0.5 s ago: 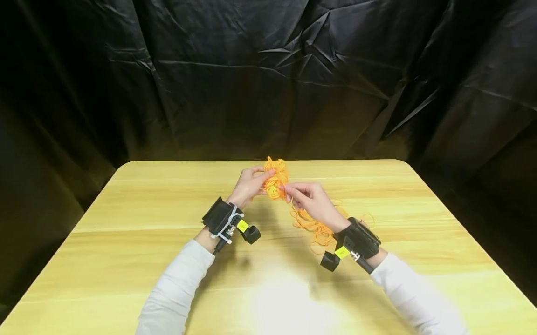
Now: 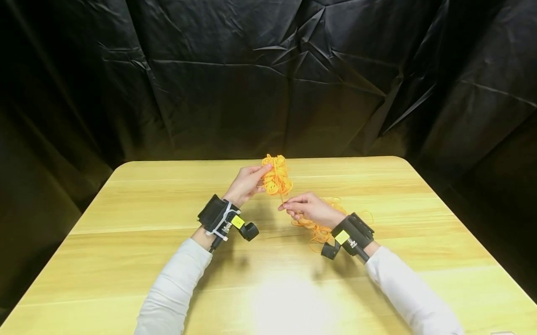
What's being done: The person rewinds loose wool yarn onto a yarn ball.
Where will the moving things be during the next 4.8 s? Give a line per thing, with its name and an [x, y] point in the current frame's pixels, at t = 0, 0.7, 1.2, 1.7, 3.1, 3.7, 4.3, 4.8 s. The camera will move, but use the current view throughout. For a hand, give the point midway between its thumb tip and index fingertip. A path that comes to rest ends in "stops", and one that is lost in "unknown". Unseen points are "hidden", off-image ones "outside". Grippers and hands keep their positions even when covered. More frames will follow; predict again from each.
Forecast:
orange yarn ball: [277, 176] [280, 194] [279, 191] [270, 175] [279, 191] [280, 191] [270, 176] [270, 174]
left hand: [267, 168] [276, 186] [272, 184] [259, 168] [274, 184] [273, 184] [259, 170] [261, 167]
right hand: [277, 208] [282, 175] [278, 170] [278, 187] [280, 176] [275, 174] [270, 202] [273, 207]

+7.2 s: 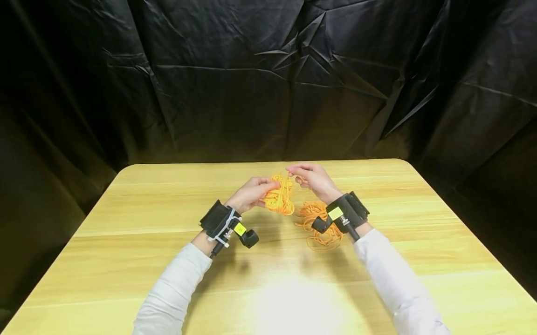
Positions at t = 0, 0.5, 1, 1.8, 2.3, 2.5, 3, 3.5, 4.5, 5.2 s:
orange yarn ball: [280, 195] [278, 188] [273, 179] [279, 189] [278, 184] [275, 179] [282, 192] [285, 199] [276, 181] [277, 182]
left hand: [274, 187] [267, 180] [262, 172] [274, 183] [270, 177] [266, 173] [276, 184] [279, 191] [265, 172] [270, 174]
right hand: [282, 170] [278, 177] [271, 204] [278, 211] [283, 215] [283, 219] [285, 187] [281, 172] [274, 202] [274, 215]

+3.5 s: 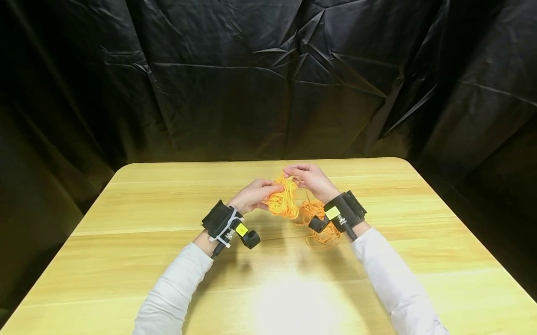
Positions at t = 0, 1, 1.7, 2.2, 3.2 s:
orange yarn ball: [284, 198] [275, 179] [276, 180] [277, 188] hidden
left hand: [278, 189] [264, 171] [269, 173] [273, 180] unknown
right hand: [279, 171] [273, 201] [273, 214] [281, 190] unknown

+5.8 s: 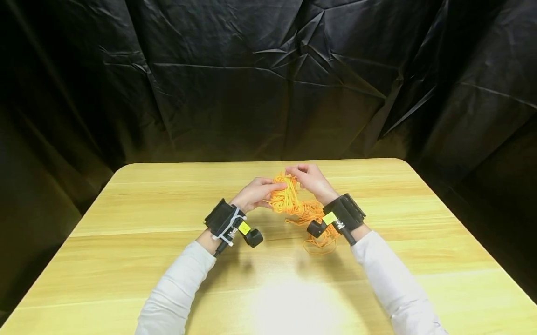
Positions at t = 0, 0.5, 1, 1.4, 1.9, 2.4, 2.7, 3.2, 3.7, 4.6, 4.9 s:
orange yarn ball: [284, 195] [281, 189] [278, 180] [278, 179] [281, 184] [280, 188] [277, 183] [284, 195] [285, 197] [278, 183] [279, 176]
loose orange yarn pile: [315, 222] [314, 222] [316, 231] [316, 231] [316, 231] [316, 231] [316, 231] [314, 225] [308, 223] [302, 229] [302, 229]
left hand: [280, 188] [274, 183] [268, 173] [267, 171] [273, 176] [274, 180] [271, 176] [279, 186] [279, 190] [268, 175] [268, 170]
right hand: [281, 172] [277, 182] [273, 211] [275, 213] [278, 202] [277, 208] [288, 219] [286, 183] [279, 171] [274, 201] [271, 222]

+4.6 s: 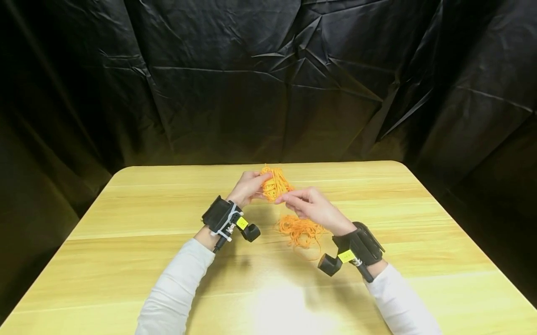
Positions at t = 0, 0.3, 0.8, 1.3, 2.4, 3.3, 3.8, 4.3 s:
orange yarn ball: [276, 185] [277, 178] [277, 181] [278, 191] [276, 192] [258, 185] [251, 169] [224, 164]
loose orange yarn pile: [300, 230] [300, 230] [300, 230] [300, 230] [296, 216] [384, 207] [358, 238] [389, 228]
left hand: [267, 177] [266, 172] [269, 173] [273, 181] [268, 184] [250, 176] [239, 161] [213, 156]
right hand: [273, 203] [269, 224] [275, 212] [280, 186] [277, 177] [359, 169] [326, 223] [391, 199]

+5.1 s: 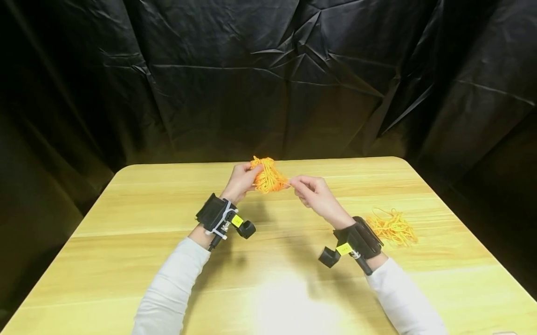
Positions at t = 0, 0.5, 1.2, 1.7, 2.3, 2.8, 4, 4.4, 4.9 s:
orange yarn ball: [268, 176] [274, 181] [279, 194] [275, 186] [271, 183] [273, 181] [284, 181] stops
loose orange yarn pile: [392, 228] [392, 228] [392, 228] [371, 229] [358, 229] stops
left hand: [257, 167] [267, 173] [274, 187] [266, 174] [268, 175] [265, 172] [273, 175] stops
right hand: [280, 188] [278, 205] [279, 174] [274, 186] [274, 196] [277, 197] [281, 191] [277, 190] [266, 204]

